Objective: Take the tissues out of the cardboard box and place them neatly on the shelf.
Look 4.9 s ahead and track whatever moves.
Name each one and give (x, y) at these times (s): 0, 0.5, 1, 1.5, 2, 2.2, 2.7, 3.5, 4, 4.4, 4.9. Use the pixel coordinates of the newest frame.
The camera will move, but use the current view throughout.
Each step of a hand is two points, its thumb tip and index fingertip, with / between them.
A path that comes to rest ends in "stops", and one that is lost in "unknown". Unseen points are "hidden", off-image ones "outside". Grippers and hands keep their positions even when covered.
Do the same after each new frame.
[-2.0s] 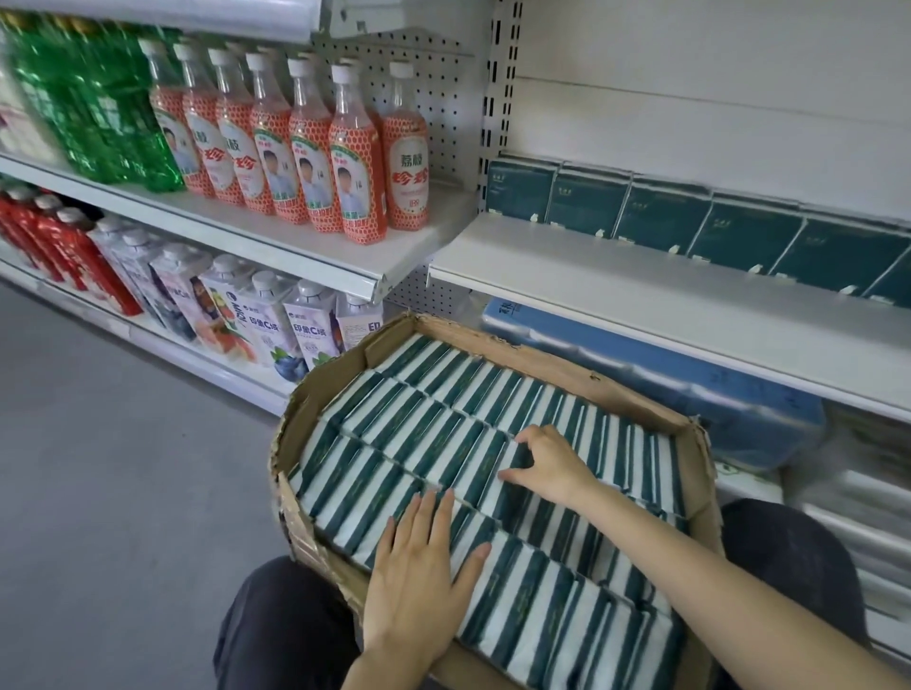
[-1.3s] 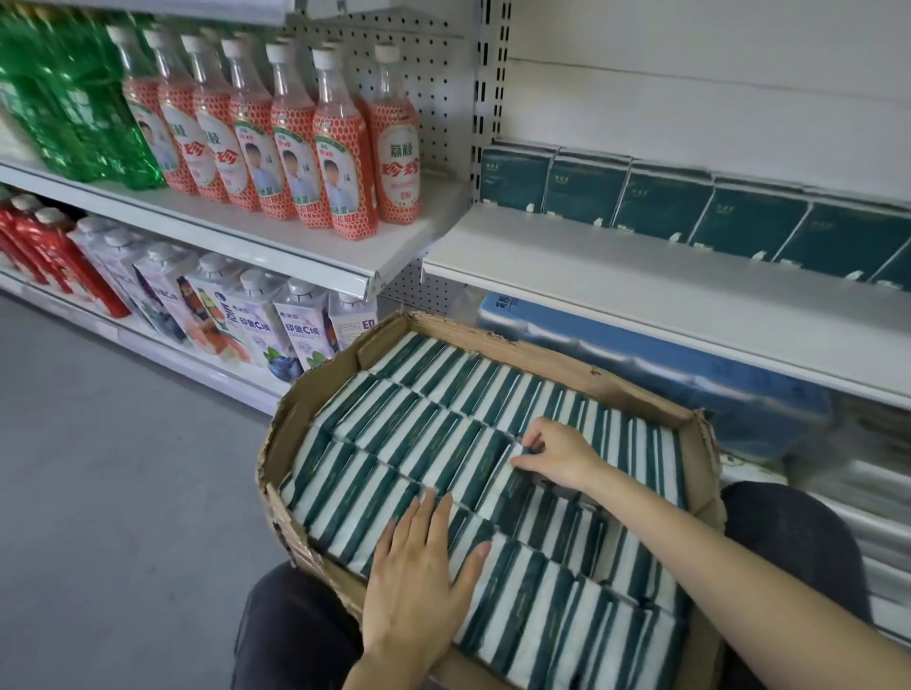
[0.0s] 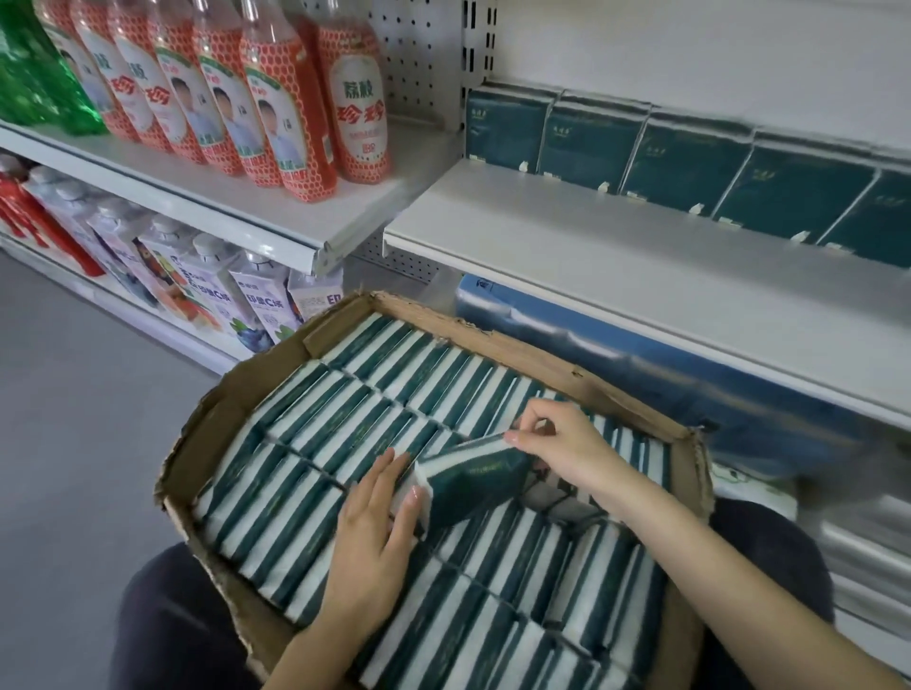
green and white tissue pack: (473, 479) (514, 326) (551, 198) (496, 147) (498, 143) stops
green and white tissue pack: (434, 450) (434, 450) (434, 450) (434, 450) (434, 450) (434, 450) (434, 450) (434, 450) (422, 479) (429, 490) (430, 483)
left hand: (416, 485)/(409, 445) (452, 324)/(459, 289) (487, 169)/(460, 154) (502, 161)/(469, 142) (498, 154)/(469, 143) (494, 153)/(466, 138) (486, 149)/(449, 139) (388, 351)/(375, 333) (375, 503)/(358, 458) (364, 513)/(361, 467) (371, 507)/(375, 455)
right hand: (506, 431)/(525, 443) (541, 338)/(570, 289) (568, 203)/(598, 167) (510, 181)/(537, 146) (517, 169)/(545, 150) (520, 167)/(540, 159) (515, 160)/(535, 167) (443, 347)/(450, 332) (408, 461)/(437, 422) (441, 448)/(464, 455) (458, 438)/(471, 455)

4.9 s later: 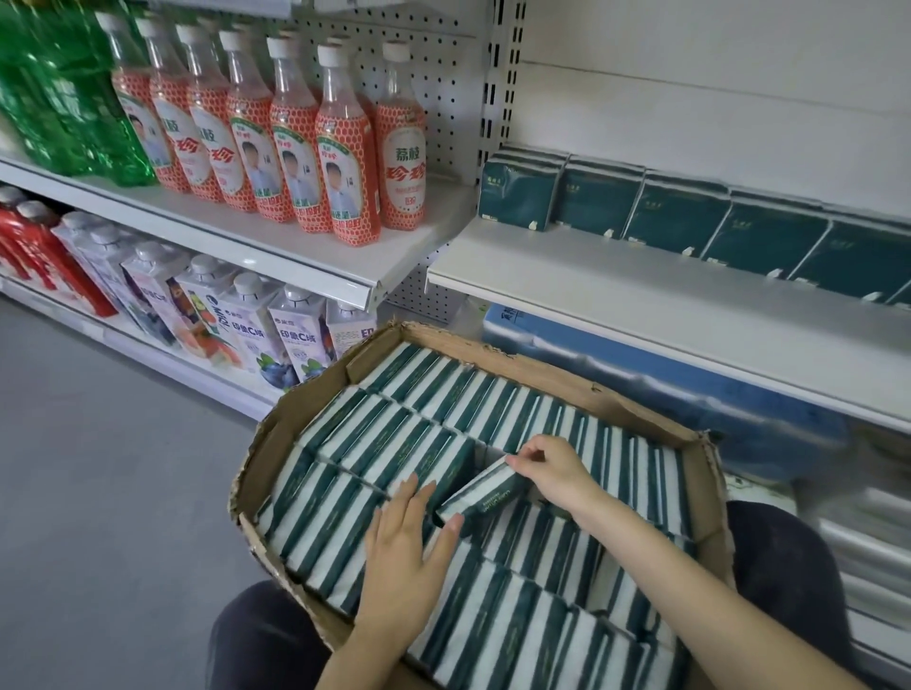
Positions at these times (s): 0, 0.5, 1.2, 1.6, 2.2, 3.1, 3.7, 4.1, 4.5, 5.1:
green and white tissue pack: (484, 495) (540, 308) (605, 216) (596, 210) stops
green and white tissue pack: (612, 589) (612, 589) (612, 589) (612, 589) (612, 589) (612, 589) (612, 589) (637, 597) (641, 597) (663, 594)
left hand: (455, 510)/(433, 471) (520, 306)/(471, 273) (527, 217)/(469, 192) (524, 195)/(480, 185) (521, 197)/(490, 198) (533, 327)/(498, 297) (584, 600)/(546, 556) (581, 605)/(538, 575) (575, 600)/(540, 583) (560, 553)/(556, 566)
right hand: (505, 453)/(519, 468) (550, 322)/(583, 287) (606, 245)/(650, 199) (605, 235)/(648, 213) (606, 233)/(627, 235) (587, 289)/(603, 279) (622, 563)/(622, 516) (611, 542)/(641, 523) (619, 546)/(652, 540) (631, 531)/(657, 530)

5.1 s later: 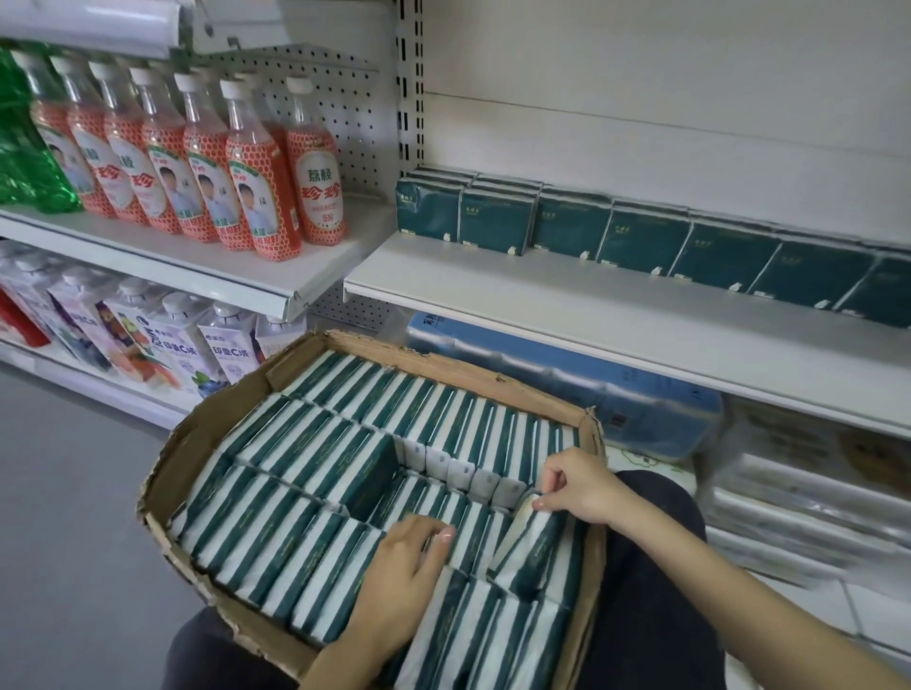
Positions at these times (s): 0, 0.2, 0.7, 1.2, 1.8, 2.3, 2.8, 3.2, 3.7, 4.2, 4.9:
green and white tissue pack: (528, 546) (511, 463) (533, 300) (586, 267) (565, 237) stops
left hand: (450, 524)/(456, 541) (456, 485)/(466, 467) (496, 298)/(485, 268) (517, 238)/(506, 231) (512, 239)/(496, 218) (513, 238)/(498, 221) (457, 198)/(389, 197) (445, 199)/(391, 194) (425, 194)/(393, 200) (408, 201)/(389, 201) (479, 264)/(454, 249)
right hand: (529, 505)/(547, 501) (538, 433)/(550, 441) (553, 318)/(585, 275) (597, 275)/(625, 253) (585, 253)/(617, 239) (589, 246)/(613, 245) (571, 248)/(605, 242) (570, 249)/(602, 245) (571, 249)/(601, 247) (571, 250)/(601, 249) (572, 251)/(608, 239)

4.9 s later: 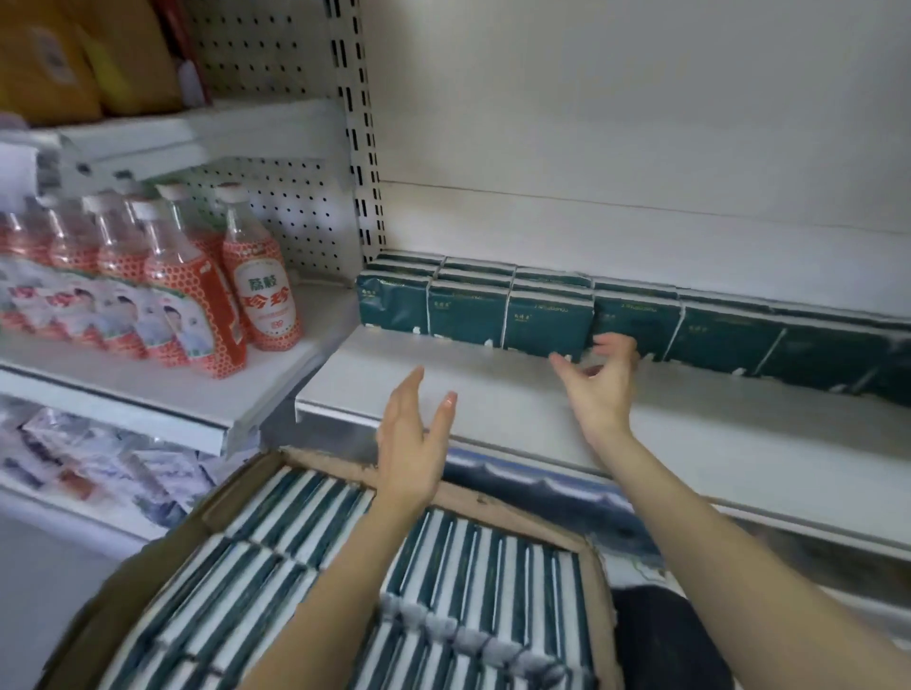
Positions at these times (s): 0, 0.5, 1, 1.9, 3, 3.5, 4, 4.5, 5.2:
green and white tissue pack: hidden outside outside outside (675, 451) (694, 370) (632, 338) stops
left hand: (446, 392)/(418, 365) outside outside outside (623, 425)/(589, 371) (586, 323)/(574, 273) (575, 337)/(568, 293) (539, 383)/(529, 329) outside
right hand: (553, 354)/(593, 339) outside/(534, 688) outside/(545, 673) (547, 669)/(543, 676) (659, 466)/(691, 421) (696, 376)/(726, 354) (640, 347)/(665, 309) (620, 361)/(648, 321) outside

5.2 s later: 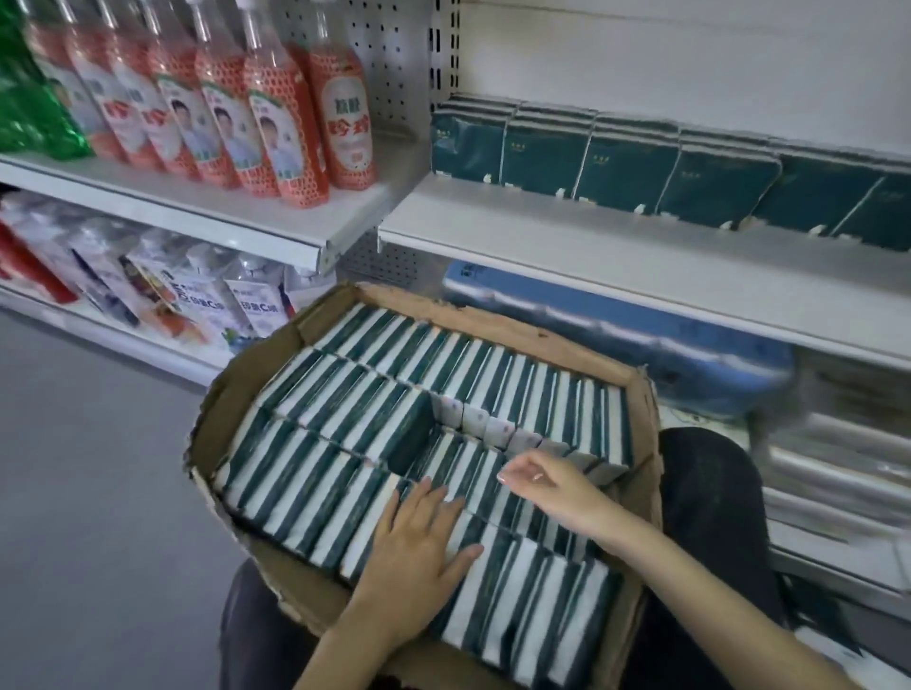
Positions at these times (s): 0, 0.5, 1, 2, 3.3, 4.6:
green and white tissue pack: (514, 598) (511, 605) (514, 604) (522, 595) (735, 323) (813, 208)
left hand: (478, 548)/(468, 489) (476, 538)/(458, 521) (482, 540)/(462, 512) (481, 539)/(466, 483) (695, 326)/(663, 279) (731, 205)/(740, 173)
right hand: (495, 477)/(498, 479) (506, 570)/(526, 552) (514, 547)/(538, 551) (518, 523)/(545, 530) (745, 350)/(792, 302) (815, 219)/(886, 172)

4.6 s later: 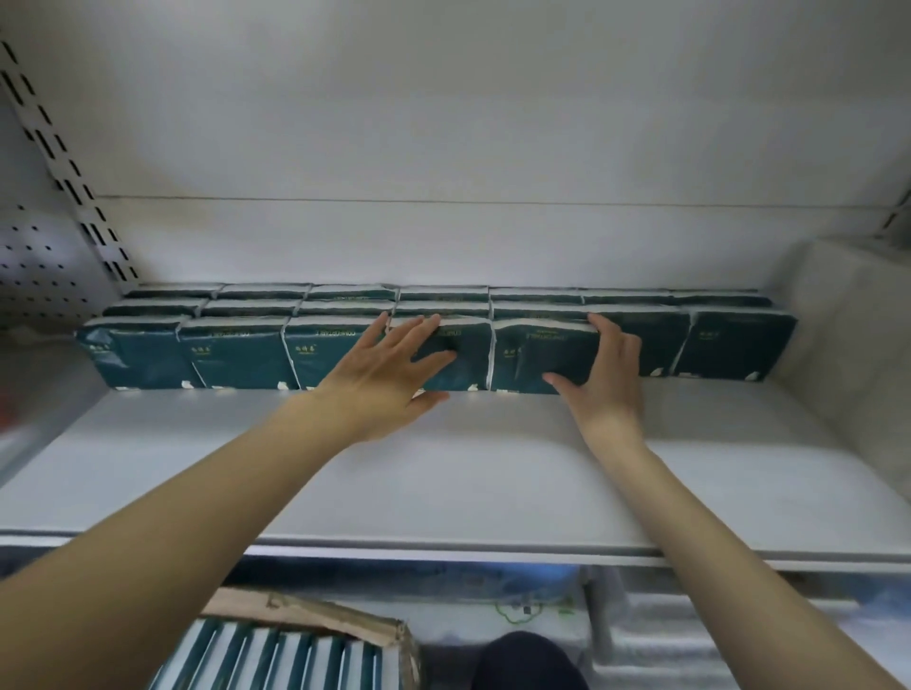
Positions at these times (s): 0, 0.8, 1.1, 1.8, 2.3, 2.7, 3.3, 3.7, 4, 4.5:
green and white tissue pack: outside outside outside outside outside outside hidden hidden hidden (696, 478)
left hand: (447, 386)/(456, 341) outside outside outside outside outside outside outside outside/(338, 610) (572, 444)/(528, 371)
right hand: (550, 368)/(592, 314) outside/(245, 648) outside outside outside outside outside outside/(385, 640) (497, 642)/(546, 551) (693, 442)/(722, 416)

